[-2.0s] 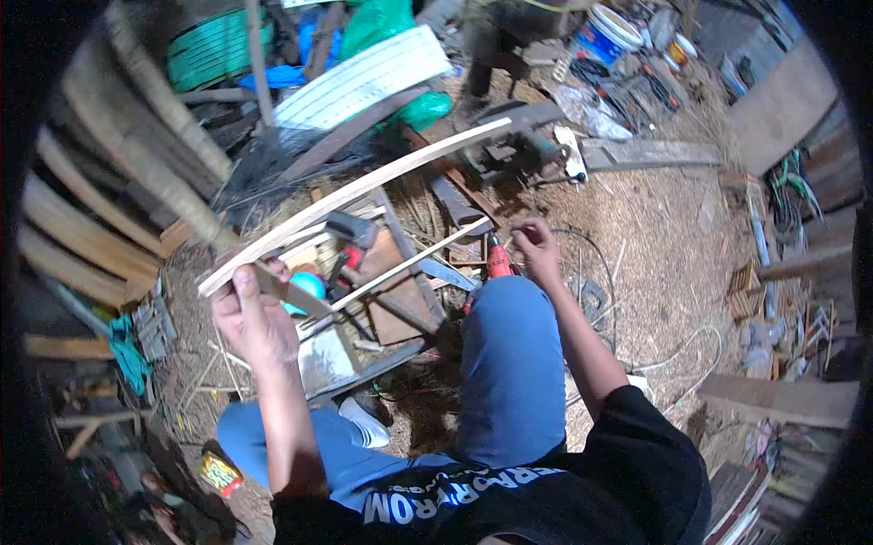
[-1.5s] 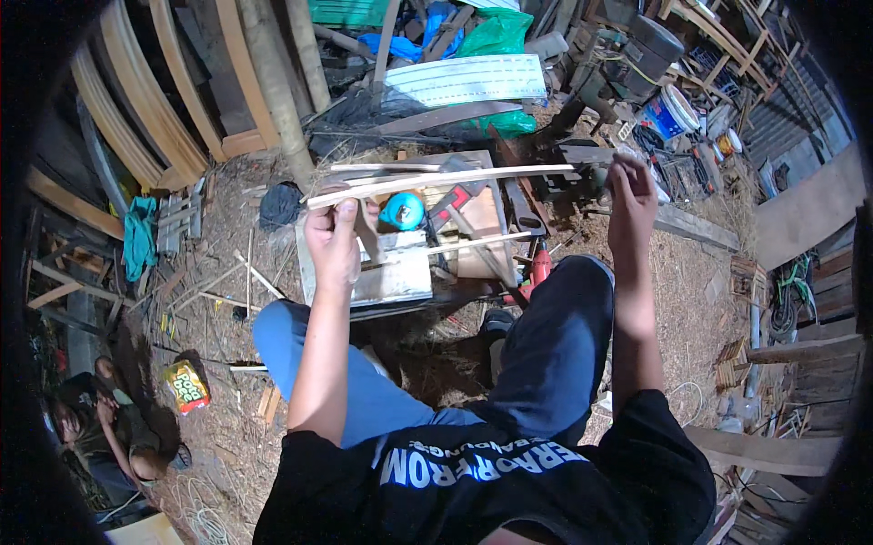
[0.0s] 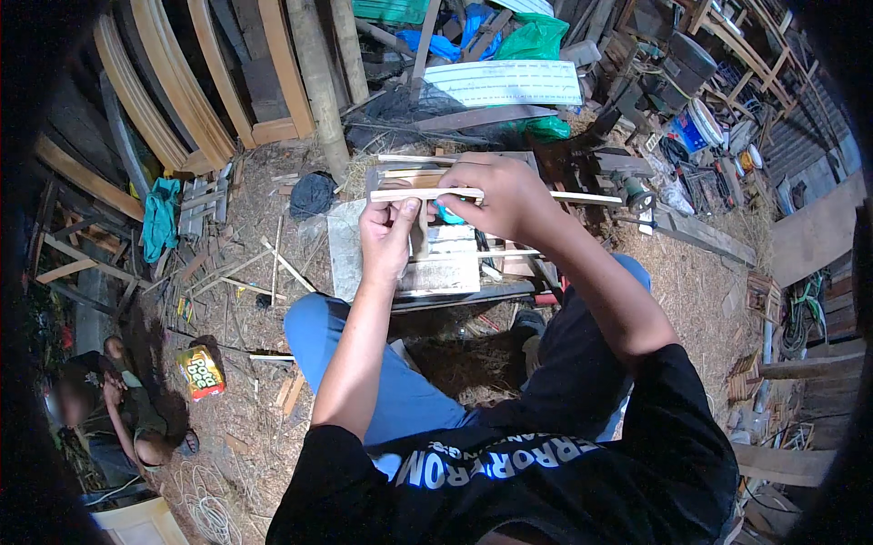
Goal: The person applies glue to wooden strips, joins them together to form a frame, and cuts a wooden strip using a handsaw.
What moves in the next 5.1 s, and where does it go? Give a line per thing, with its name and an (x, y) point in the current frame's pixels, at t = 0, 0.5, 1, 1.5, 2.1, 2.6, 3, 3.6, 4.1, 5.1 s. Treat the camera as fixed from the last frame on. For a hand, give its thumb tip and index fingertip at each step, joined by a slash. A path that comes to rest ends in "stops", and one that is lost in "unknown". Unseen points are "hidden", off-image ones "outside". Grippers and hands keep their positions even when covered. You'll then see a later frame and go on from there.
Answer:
right hand: (444, 200)/(450, 185) (433, 202)/(435, 189) stops

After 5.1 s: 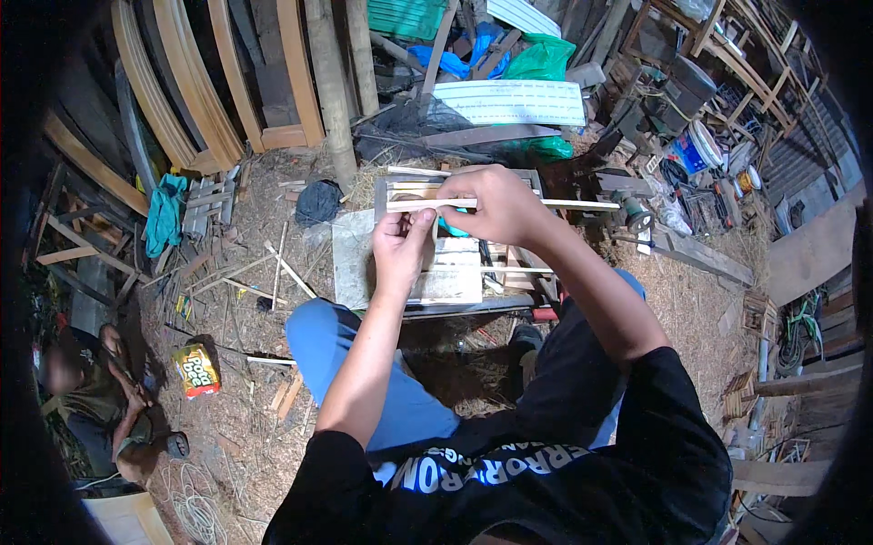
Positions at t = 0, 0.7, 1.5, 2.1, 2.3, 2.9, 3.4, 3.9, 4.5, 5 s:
small glue bottle: hidden hidden hidden hidden hidden (503, 179) (469, 168) (459, 171) (461, 165) (462, 163)
right hand: (444, 213)/(445, 198) (446, 209)/(446, 196) (446, 209)/(446, 195) (445, 209)/(446, 193) (444, 209)/(446, 195) (476, 178)/(465, 168) (440, 177)/(434, 175) (441, 162)/(438, 159) (437, 168)/(435, 159) (441, 164)/(446, 155)

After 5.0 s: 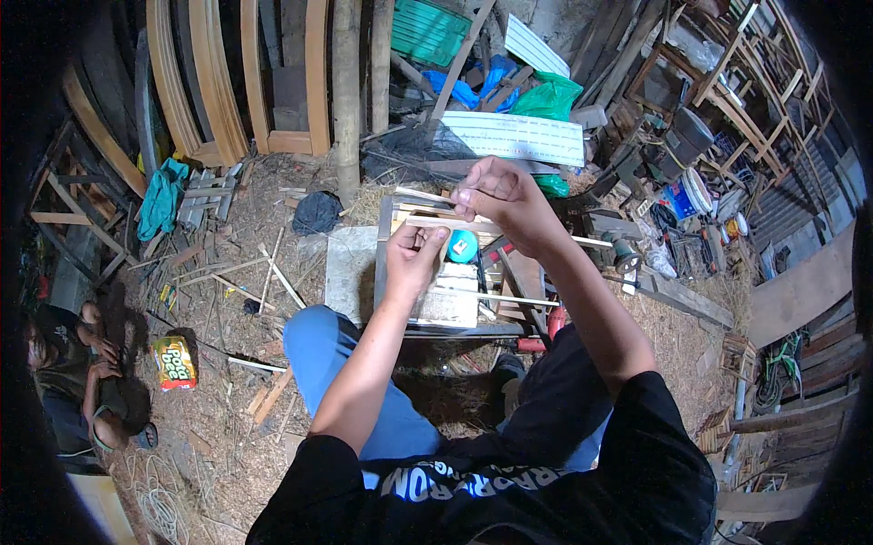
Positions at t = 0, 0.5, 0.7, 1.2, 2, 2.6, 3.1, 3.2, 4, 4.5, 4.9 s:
long pale wooden strip: (501, 228) (499, 227) (500, 227) (499, 227) (500, 228) (498, 228) (504, 230) (502, 225) (555, 192) (546, 184) (544, 187)
L-shaped wooden frame piece: (441, 290) (440, 290) (440, 290) (440, 291) (440, 290) (438, 290) (439, 289) (443, 294) (531, 289) (527, 275) (530, 271)
small glue bottle: (480, 193) (486, 196) (487, 199) (479, 203) (476, 213) (498, 198) (553, 208) (571, 215) (563, 311) hidden hidden
left hand: (442, 224)/(441, 212) (443, 224)/(441, 214) (442, 224)/(440, 213) (443, 226)/(440, 214) (442, 226)/(441, 213) (443, 226)/(442, 215) (437, 224)/(437, 215) (433, 220)/(434, 213) (510, 191)/(504, 196) (500, 181)/(499, 186) (502, 184)/(500, 187)
right hand: (461, 192)/(466, 184) (458, 197)/(451, 191) (458, 198)/(451, 194) (450, 207)/(456, 204) (451, 217)/(455, 200) (471, 194)/(468, 180) (533, 197)/(526, 185) (551, 204)/(546, 192) (562, 308)/(561, 308) (540, 304)/(539, 301) (536, 309)/(536, 303)

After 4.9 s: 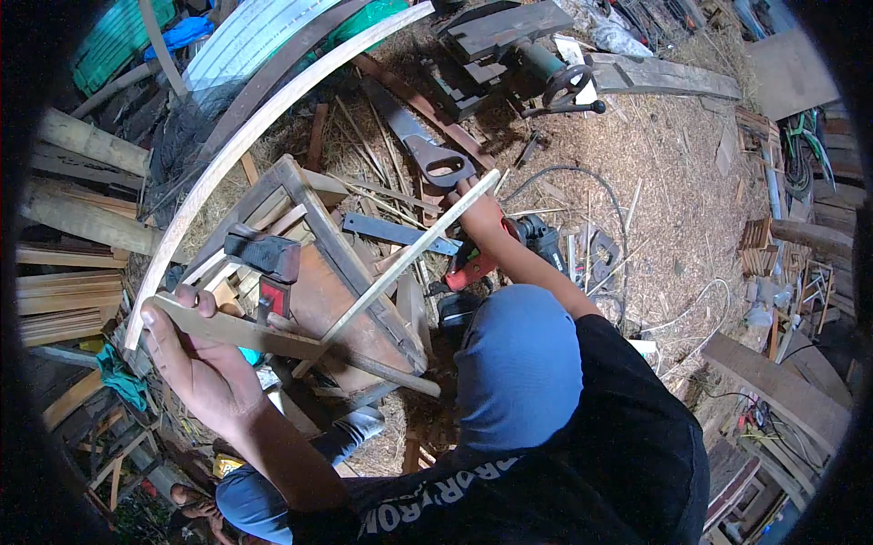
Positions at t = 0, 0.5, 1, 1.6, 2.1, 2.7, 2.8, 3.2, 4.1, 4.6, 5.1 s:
long pale wooden strip: (251, 131) (238, 155) (226, 180) (220, 193) (174, 229) (198, 397) (202, 418) (221, 435) (220, 458) (221, 449) (219, 449)
L-shaped wooden frame piece: (327, 341) (318, 361) (316, 376) (312, 386) (277, 408) (247, 460) (249, 470) (253, 465) (250, 478) stops
small glue bottle: hidden hidden (469, 187) (478, 189) (478, 188) (170, 536) (150, 517) (168, 497) (181, 493) stops
left hand: (148, 319)/(162, 291) (138, 326)/(155, 314) (140, 338)/(154, 325) (139, 350)/(151, 339) (121, 402)/(127, 392) (167, 440)/(158, 417) (174, 443)/(167, 426) (190, 438)/(183, 420) (186, 448)/(177, 434) stops
right hand: (460, 202)/(455, 191) (456, 207)/(457, 191) (455, 192)/(462, 188) (465, 217)/(459, 211) (469, 176)/(471, 170) (109, 463)/(95, 446) (135, 499)/(129, 485) (159, 492)/(154, 483) (173, 488)/(167, 481) stops

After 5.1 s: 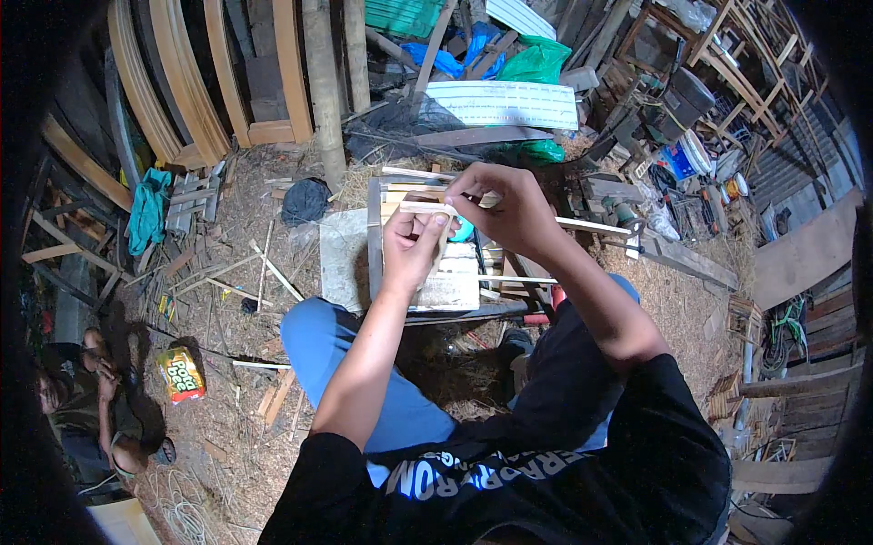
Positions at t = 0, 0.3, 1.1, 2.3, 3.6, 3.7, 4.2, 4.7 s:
small glue bottle: (479, 199) (480, 199) (478, 200) (481, 204) (488, 188) (499, 178) hidden hidden
right hand: (451, 200)/(453, 192) (452, 199)/(454, 194) (450, 201)/(456, 196) (454, 206)/(464, 203) (463, 185)/(463, 180) (476, 170)/(475, 164) (475, 187)/(478, 177) (471, 193)/(478, 185)

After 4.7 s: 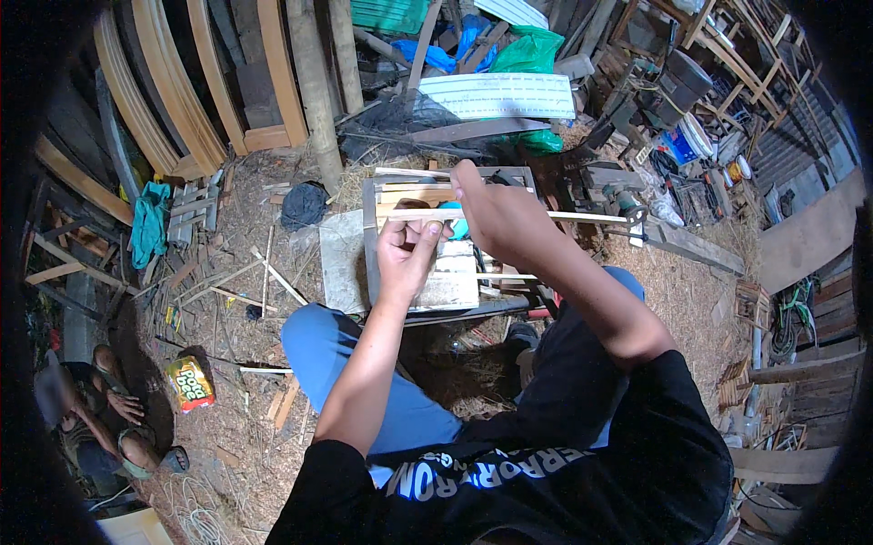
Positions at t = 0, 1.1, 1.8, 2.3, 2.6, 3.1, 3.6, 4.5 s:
long pale wooden strip: (502, 214) (496, 215) (501, 212) (502, 212) (499, 211) (499, 211) (500, 211) (529, 206)
left hand: (432, 218)/(430, 208) (433, 218)/(428, 209) (356, 234)/(362, 222) (396, 273)/(389, 241) (397, 248)/(392, 222) (414, 219)/(408, 203) (420, 219)/(415, 208) (422, 234)/(421, 226)
right hand: (460, 192)/(467, 183) (460, 196)/(465, 184) (464, 202)/(465, 181) (465, 202)/(464, 180) (457, 197)/(461, 180) (454, 195)/(460, 181) (456, 203)/(460, 184) (496, 192)/(499, 176)

